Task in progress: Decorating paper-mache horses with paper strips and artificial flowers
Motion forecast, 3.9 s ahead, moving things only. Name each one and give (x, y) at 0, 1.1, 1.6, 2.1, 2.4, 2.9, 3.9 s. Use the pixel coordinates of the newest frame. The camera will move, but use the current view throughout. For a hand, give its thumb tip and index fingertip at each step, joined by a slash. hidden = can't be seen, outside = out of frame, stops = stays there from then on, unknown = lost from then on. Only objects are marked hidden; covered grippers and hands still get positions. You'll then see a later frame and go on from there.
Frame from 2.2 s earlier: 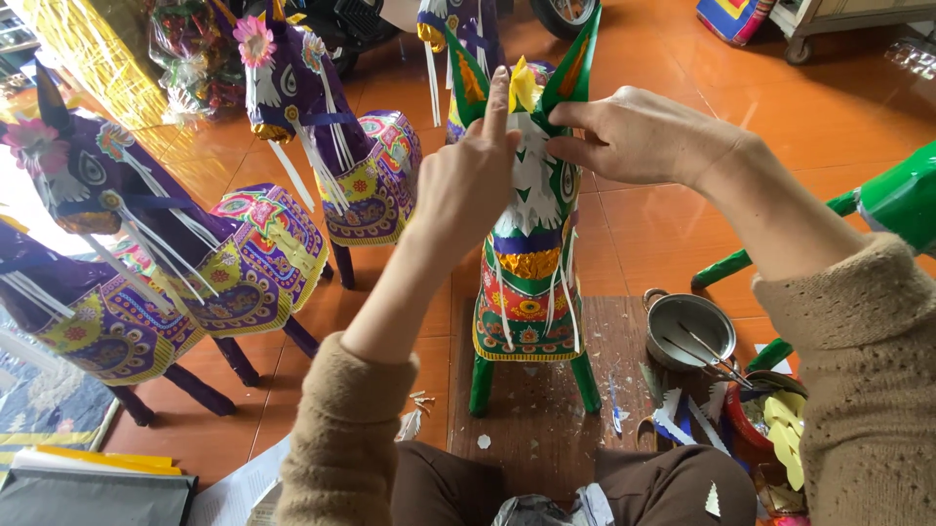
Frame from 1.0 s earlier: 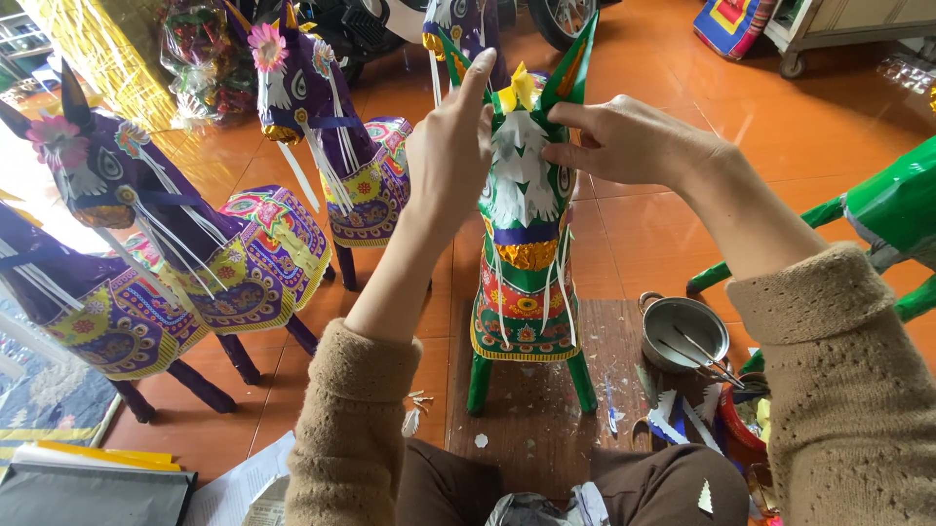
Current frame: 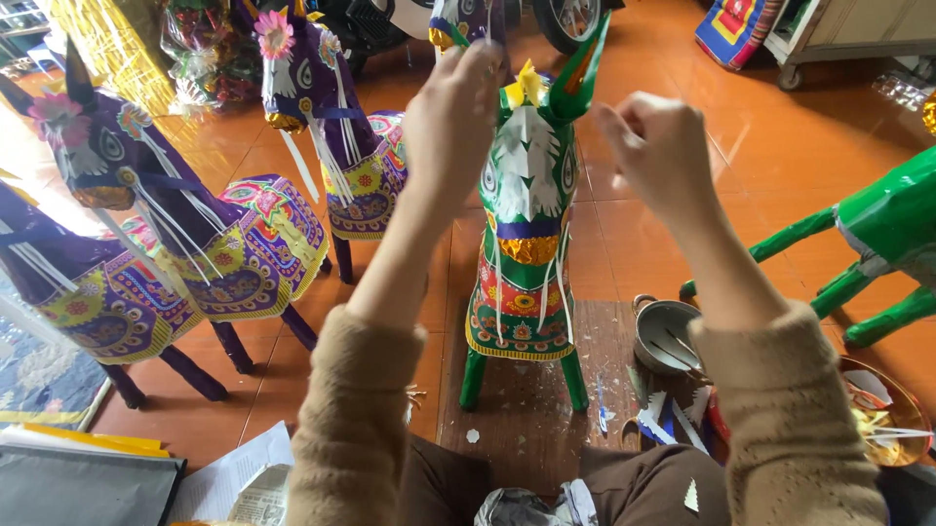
left hand: (496, 75)/(499, 68) (488, 123)/(485, 133) (484, 120)/(488, 133) (427, 304)/(435, 295) (485, 430)/(495, 426) (535, 445)/(541, 439) (545, 459)/(549, 451)
right hand: (592, 111)/(608, 153) (568, 90)/(600, 23) (568, 99)/(601, 18) (704, 305)/(712, 294) (798, 510)/(793, 520) outside outside

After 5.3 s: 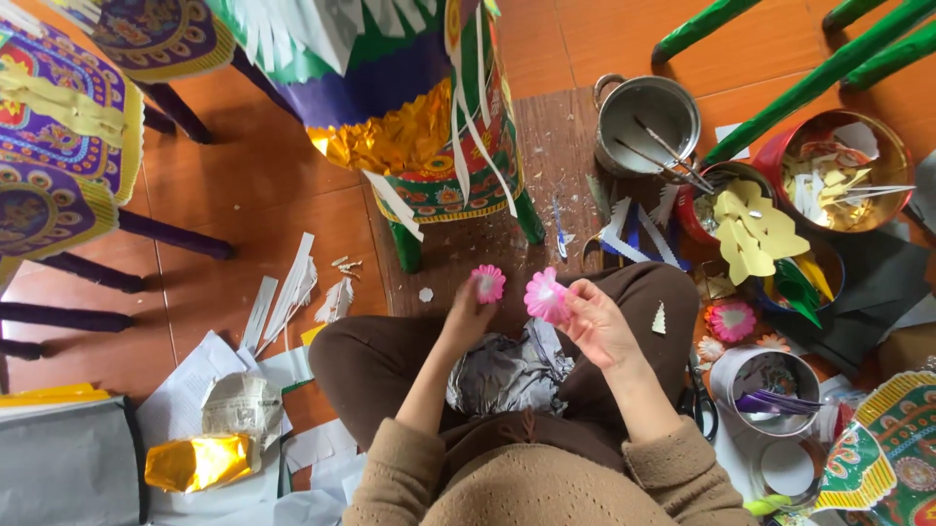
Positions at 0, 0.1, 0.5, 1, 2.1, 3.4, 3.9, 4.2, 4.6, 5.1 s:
large pale pink paper flower: (547, 295) (541, 298) (484, 301) (469, 310) (474, 278) (478, 296) (479, 300) (504, 304) (512, 301) (517, 305)
small orange paper flower: (709, 349) (709, 349) (709, 349) (709, 349) (709, 349) hidden hidden (691, 279) (617, 287) (518, 299)
thin glue brush: (658, 164) (658, 164) (656, 163) (614, 169) (542, 315) (675, 160) stops
left hand: (499, 303)/(488, 280) (522, 294)/(524, 280) (485, 294)/(487, 287) (460, 298)/(462, 294) (451, 281)/(465, 274) (465, 297)/(471, 290) (467, 297)/(474, 290) (487, 303)/(495, 293) (492, 300)/(503, 294) (502, 299)/(506, 303)
right hand: (563, 293)/(570, 295) (557, 291)/(562, 292) (636, 184)/(634, 185) (621, 204)/(625, 193) (558, 351)/(544, 328) (750, 295)/(741, 303) (718, 319)/(717, 326) (714, 283)/(698, 285) (556, 329)/(544, 285) (511, 354)/(507, 306)

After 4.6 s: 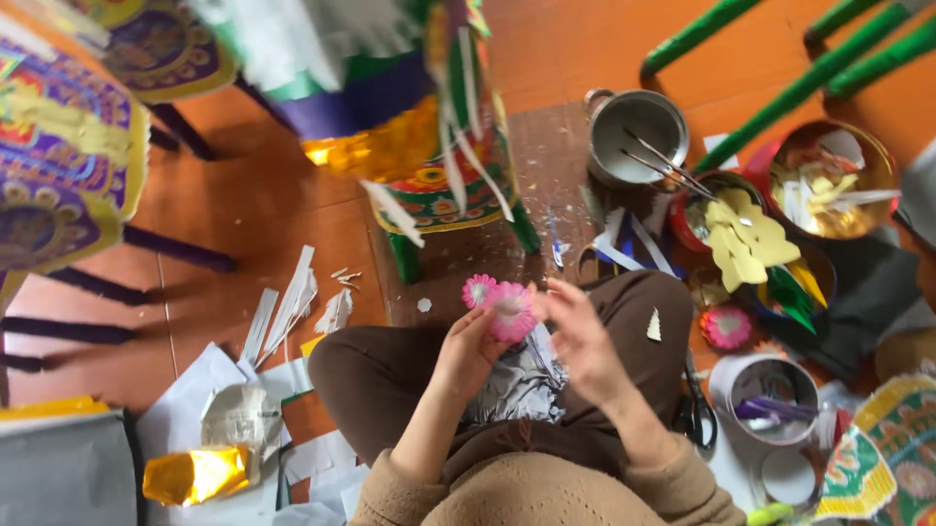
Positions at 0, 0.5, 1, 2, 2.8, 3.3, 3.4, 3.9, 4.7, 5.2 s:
large pale pink paper flower: (509, 311) (511, 316) (507, 327) (468, 293) (460, 290) (456, 292) (453, 288) (456, 292) (474, 289) (500, 282)
small orange paper flower: (611, 297) (512, 309) (505, 319) hidden hidden hidden hidden hidden hidden hidden
thin glue brush: (665, 174) (665, 174) (665, 174) (645, 159) (605, 177) (589, 214) (593, 194) (504, 307) (621, 183) (627, 204)
left hand: (489, 311)/(499, 305) (498, 309)/(502, 313) (522, 328)/(516, 318) (459, 300)/(460, 287) (448, 294)/(448, 289) (438, 293)/(443, 285) (435, 288)/(441, 281) (440, 294)/(448, 287) (452, 291)/(464, 281) (463, 282)/(482, 276)
right hand: (550, 338)/(538, 296) (507, 363)/(503, 316) (513, 330)/(514, 308) (624, 187)/(625, 192) (614, 219)/(617, 198) (597, 219)/(588, 212) (604, 239)/(594, 229) (557, 342)/(541, 329) (657, 232)/(653, 223) (538, 274)/(497, 280)

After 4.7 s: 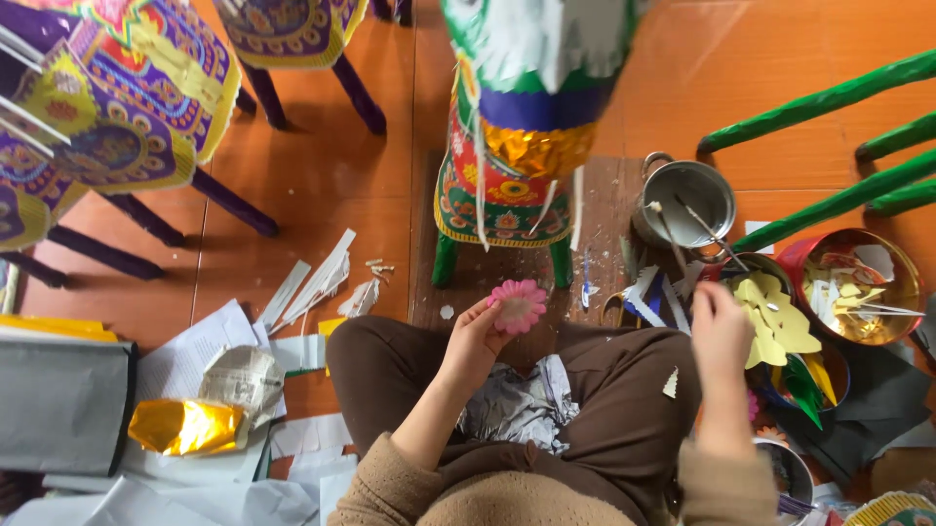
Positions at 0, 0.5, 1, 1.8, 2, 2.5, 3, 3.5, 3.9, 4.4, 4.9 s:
large pale pink paper flower: (518, 305) (557, 291) (566, 279) outside outside outside stops
left hand: (497, 303)/(509, 296) (525, 293)/(544, 292) (554, 372)/(542, 266) (501, 66)/outside outside outside outside outside outside outside outside
right hand: (698, 294)/(695, 285) (592, 303)/(564, 298) (567, 330)/(568, 331) outside outside outside outside outside outside outside outside

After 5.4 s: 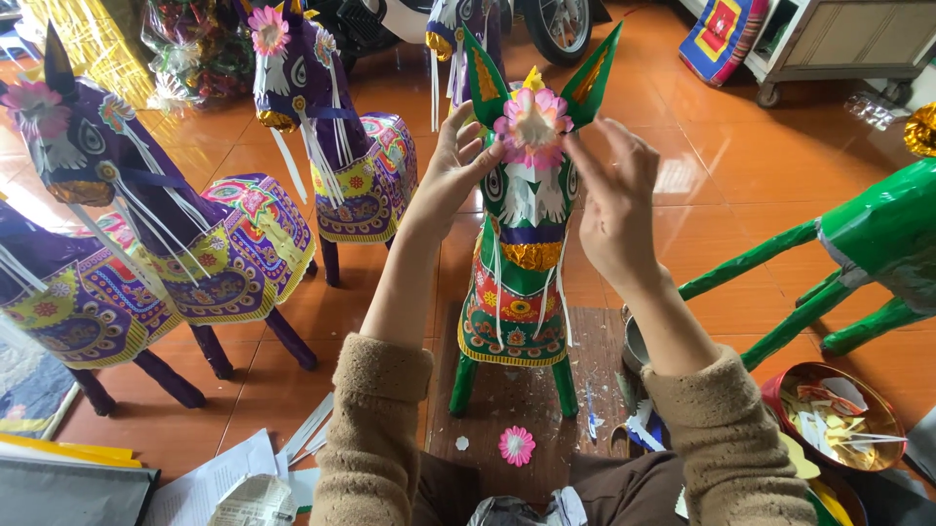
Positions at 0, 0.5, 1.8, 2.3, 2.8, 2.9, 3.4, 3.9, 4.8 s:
decorated green paper horse: (519, 264) (519, 264) (654, 129) (671, 149) stops
plain green paper horse: (883, 226) (883, 226) (883, 226) (883, 226) (883, 226) (883, 226) (844, 106) (531, 225) (565, 288)
left hand: (497, 146)/(470, 103) (457, 336)/(446, 316) unknown
right hand: (600, 173)/(569, 141) (583, 366)/(580, 344) (607, 213)/(619, 211) (620, 233)/(640, 220) (819, 298)/(841, 298) (794, 290)/(808, 284) (756, 214)/(787, 195) (460, 320)/(490, 302) (639, 378)/(638, 378)

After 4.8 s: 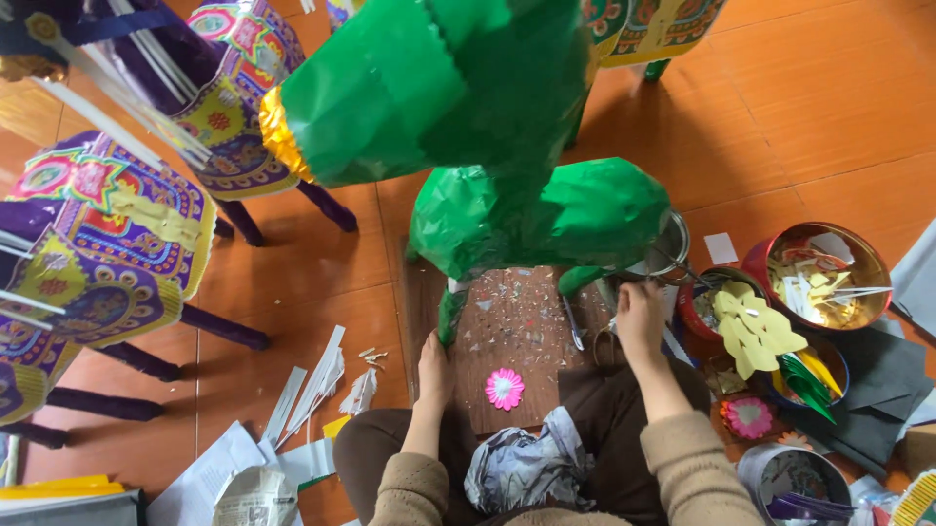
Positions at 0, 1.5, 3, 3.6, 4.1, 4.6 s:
thin glue brush: (648, 270) (601, 201) (570, 273) (581, 269) (540, 277) (644, 262)
left hand: (453, 346)/(439, 328) (447, 323)/(439, 310) (455, 321)/(440, 312) stops
right hand: (623, 291)/(622, 290) (619, 289)/(600, 275) (569, 326)/(563, 316) (557, 320)/(559, 315) (538, 318)/(532, 314) (628, 309)/(624, 306)

